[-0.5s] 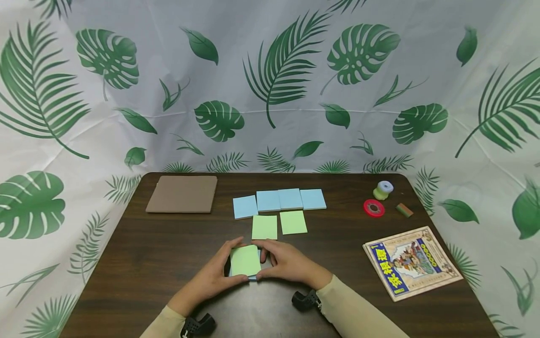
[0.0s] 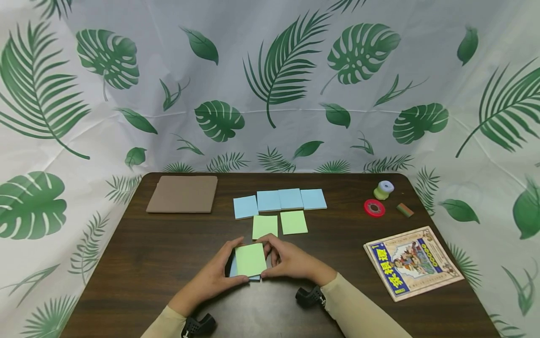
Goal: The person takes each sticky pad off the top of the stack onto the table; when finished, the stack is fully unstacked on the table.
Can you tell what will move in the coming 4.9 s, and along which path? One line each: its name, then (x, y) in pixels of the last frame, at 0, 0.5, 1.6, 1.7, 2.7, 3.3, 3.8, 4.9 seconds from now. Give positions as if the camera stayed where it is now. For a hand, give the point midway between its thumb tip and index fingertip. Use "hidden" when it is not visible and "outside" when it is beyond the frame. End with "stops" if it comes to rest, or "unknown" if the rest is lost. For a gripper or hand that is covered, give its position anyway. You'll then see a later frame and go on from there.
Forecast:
green sticky pad: (251, 260) (255, 259) (317, 216) (320, 217) stops
right hand: (260, 258) (265, 250) (321, 205) (325, 206) (325, 205) (303, 211) (264, 245) (257, 263)

